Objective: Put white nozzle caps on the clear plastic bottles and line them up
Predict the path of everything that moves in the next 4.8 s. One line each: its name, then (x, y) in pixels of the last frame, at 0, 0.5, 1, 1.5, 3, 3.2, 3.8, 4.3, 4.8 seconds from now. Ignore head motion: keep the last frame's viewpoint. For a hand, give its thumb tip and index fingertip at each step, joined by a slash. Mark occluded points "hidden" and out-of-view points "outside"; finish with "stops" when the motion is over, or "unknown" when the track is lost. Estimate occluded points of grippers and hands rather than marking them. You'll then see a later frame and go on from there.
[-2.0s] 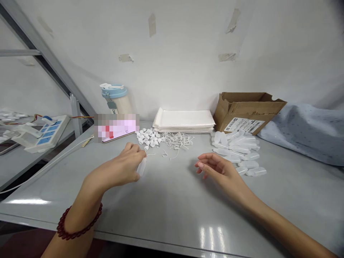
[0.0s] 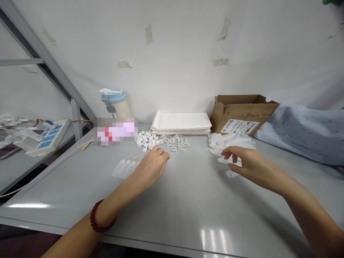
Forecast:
clear plastic bottle: (232, 173) (226, 167) (204, 173) (198, 176) (197, 174) (198, 172) (198, 172) (196, 172) (192, 177)
white nozzle cap: hidden (175, 158) (180, 164) (187, 167) (186, 160) (186, 159) (188, 159) (194, 155) (191, 159)
left hand: (165, 158)/(168, 164) (175, 159)/(177, 162) (181, 163)/(180, 165) (189, 169)/(188, 167) (188, 174)/(196, 173) (187, 174)/(196, 173) (186, 171)/(194, 168) (195, 183)/(196, 160) (189, 183)/(197, 166)
right hand: (229, 164)/(222, 159) (232, 172)/(220, 169) (203, 179)/(205, 175) (197, 182)/(203, 186) (197, 179)/(188, 160) (198, 177)/(189, 161) (197, 178)/(192, 163) (199, 171)/(191, 165) (195, 172)/(186, 172)

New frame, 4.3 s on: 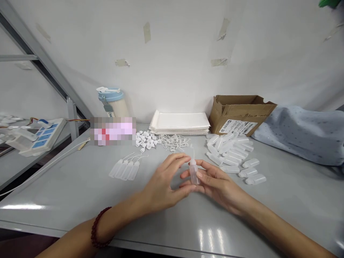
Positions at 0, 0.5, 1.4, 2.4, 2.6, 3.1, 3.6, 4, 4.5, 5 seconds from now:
clear plastic bottle: (194, 173) (189, 178) (159, 166) (139, 170) stops
clear plastic bottle: (214, 159) (214, 159) (214, 159) (214, 159) (214, 159) (215, 159) (215, 159) (210, 162) (194, 175) (190, 179)
white nozzle cap: (192, 156) (189, 159) (165, 153) (147, 159) (147, 159) hidden hidden hidden (146, 159) (146, 159)
white nozzle cap: hidden hidden (169, 158) (169, 158) (169, 158) (171, 159) (173, 166) (183, 170) (177, 174) (177, 174)
left hand: (193, 184)/(194, 160) (187, 183)/(195, 166) (159, 175)/(165, 161) (136, 178)/(142, 166) (135, 179)/(142, 165) (168, 165)/(172, 168) (170, 164)/(176, 166) (178, 167)/(178, 169) (186, 168)/(186, 170) (187, 168)/(189, 177)
right hand: (197, 172)/(189, 166) (193, 173)/(183, 173) (192, 172)/(190, 167) (192, 172)/(190, 169) (192, 171)/(191, 169) (202, 158)/(203, 156) (220, 155)/(215, 153) (208, 164)/(204, 157) (194, 180)/(188, 171) (192, 185)/(185, 170)

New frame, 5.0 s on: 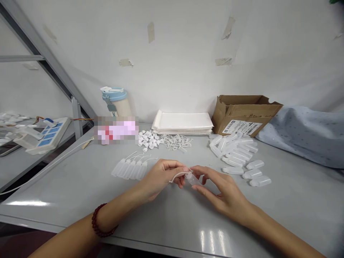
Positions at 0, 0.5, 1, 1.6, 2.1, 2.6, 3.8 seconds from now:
clear plastic bottle: (193, 180) (194, 179) (196, 181) (197, 182) (192, 181) (186, 181) (151, 171)
white nozzle cap: (180, 174) (186, 162) (189, 162) (192, 163) (192, 158) (188, 159) (157, 156)
left hand: (190, 169)/(192, 177) (187, 168)/(190, 171) (191, 174)/(193, 174) (200, 200)/(201, 167) (192, 186)/(199, 172) (188, 189)/(191, 174) (151, 181)/(155, 168)
right hand: (195, 186)/(188, 170) (195, 182)/(191, 172) (194, 182)/(191, 168) (200, 180)/(189, 171) (193, 179)/(187, 171) (191, 182)/(182, 176) (194, 174)/(189, 172)

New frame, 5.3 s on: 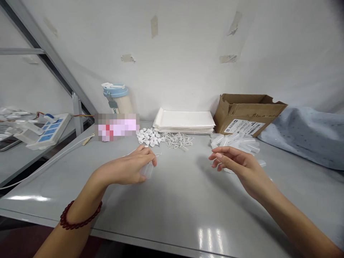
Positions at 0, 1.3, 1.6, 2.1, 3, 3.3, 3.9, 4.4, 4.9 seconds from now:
clear plastic bottle: hidden (231, 171) (230, 169) (218, 170) (202, 178) (202, 181) (206, 175) (205, 176) (200, 181)
white nozzle cap: hidden hidden hidden (172, 144) (191, 164) (193, 171) (198, 157) (202, 152) (201, 160)
left hand: (142, 176)/(153, 170) (186, 166)/(179, 152) (183, 161)/(179, 150) (174, 145)/(173, 144) (188, 166)/(196, 165) (191, 171)/(199, 173) (186, 175)/(194, 168) (200, 184)/(199, 161) (201, 197)/(202, 164)
right hand: (217, 153)/(213, 153) (234, 175)/(225, 173) (230, 170)/(221, 168) (211, 167)/(200, 160) (202, 175)/(197, 159) (199, 176)/(194, 162) (204, 167)/(201, 160) (209, 165)/(199, 159) (202, 171)/(193, 165)

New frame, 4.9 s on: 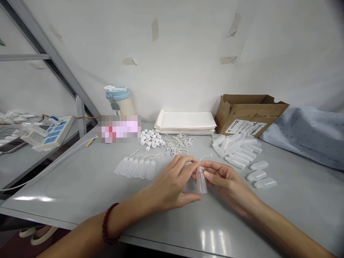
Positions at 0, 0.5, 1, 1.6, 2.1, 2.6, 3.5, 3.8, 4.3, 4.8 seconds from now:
clear plastic bottle: (202, 181) (199, 177) (200, 177) (195, 178) (147, 172) (157, 167) (156, 172) (157, 172) (157, 170) hidden
white nozzle cap: (203, 161) (201, 158) (201, 155) (196, 157) (155, 155) (158, 156) (163, 157) (163, 156) hidden hidden
left hand: (203, 198)/(204, 165) (199, 185)/(203, 166) (198, 184)/(203, 166) (199, 192)/(202, 173) (167, 167)/(166, 151) (162, 179)/(162, 164) (156, 183)/(161, 169) (157, 180)/(161, 169) (169, 173)/(166, 160) (178, 162)/(181, 158)
right hand: (203, 171)/(195, 165) (200, 175)/(191, 164) (199, 175)/(192, 165) (196, 179)/(189, 168) (181, 170)/(172, 162) (173, 160)/(171, 152) (175, 157)/(174, 150) (175, 158)/(173, 149) (178, 155)/(173, 148) (245, 133)/(240, 130)

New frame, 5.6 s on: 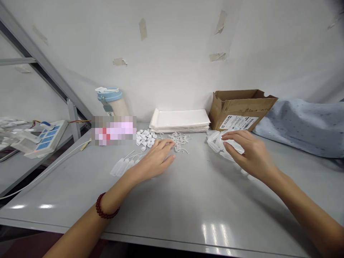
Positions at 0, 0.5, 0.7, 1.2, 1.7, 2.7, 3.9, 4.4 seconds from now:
clear plastic bottle: (247, 168) (247, 168) (247, 168) (247, 168) (247, 168) (245, 168) (204, 171) (202, 175)
white nozzle cap: hidden hidden hidden hidden (168, 148) (179, 157) (195, 174) (201, 170)
left hand: (175, 156)/(178, 146) (170, 147)/(168, 125) (168, 148)/(168, 127) (167, 153)/(171, 139) (171, 150)/(173, 147) (178, 159)/(182, 161) (186, 165)/(188, 164) (191, 169)/(193, 172)
right hand: (226, 143)/(221, 142) (224, 145)/(219, 145) (223, 148)/(218, 146) (224, 149)/(219, 147) (233, 146)/(233, 151) (250, 169)/(242, 168) (202, 176)/(196, 169) (198, 181)/(192, 173)

